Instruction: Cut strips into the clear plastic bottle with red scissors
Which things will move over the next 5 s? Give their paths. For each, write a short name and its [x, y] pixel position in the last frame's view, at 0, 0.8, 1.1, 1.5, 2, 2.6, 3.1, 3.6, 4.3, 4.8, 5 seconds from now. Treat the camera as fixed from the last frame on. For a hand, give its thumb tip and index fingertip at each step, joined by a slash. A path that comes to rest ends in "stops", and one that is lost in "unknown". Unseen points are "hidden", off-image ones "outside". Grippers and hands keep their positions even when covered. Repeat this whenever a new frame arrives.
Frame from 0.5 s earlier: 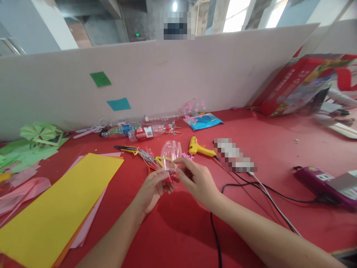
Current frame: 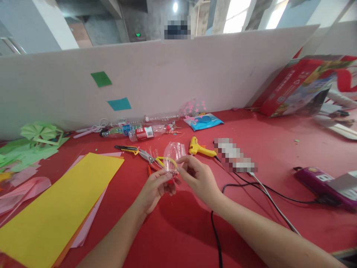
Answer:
left hand: [174, 174]/[177, 175] [177, 177]/[179, 177] [177, 178]/[179, 177] [177, 177]/[179, 176] [175, 176]/[178, 176] [175, 174]/[176, 178] [176, 176]/[176, 177] [177, 177]/[177, 179] [171, 172]/[173, 172] [172, 173]/[171, 166] [172, 173]/[170, 164]
right hand: [179, 168]/[177, 167] [181, 166]/[184, 171] [181, 167]/[183, 170] [183, 165]/[187, 170] [181, 166]/[184, 169] [179, 172]/[176, 176] [177, 172]/[180, 176] [180, 170]/[181, 156] [176, 175]/[170, 178] [177, 175]/[172, 179] [176, 179]/[169, 182]

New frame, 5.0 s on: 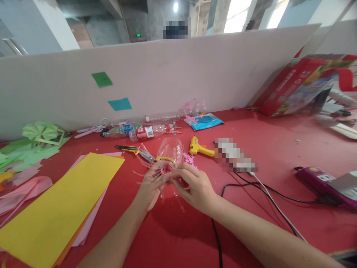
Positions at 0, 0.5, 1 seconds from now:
left hand: [172, 173]/[170, 164] [172, 172]/[174, 168] [173, 173]/[175, 170]
right hand: [176, 178]/[169, 181] [182, 169]/[174, 168] [182, 168]/[175, 164]

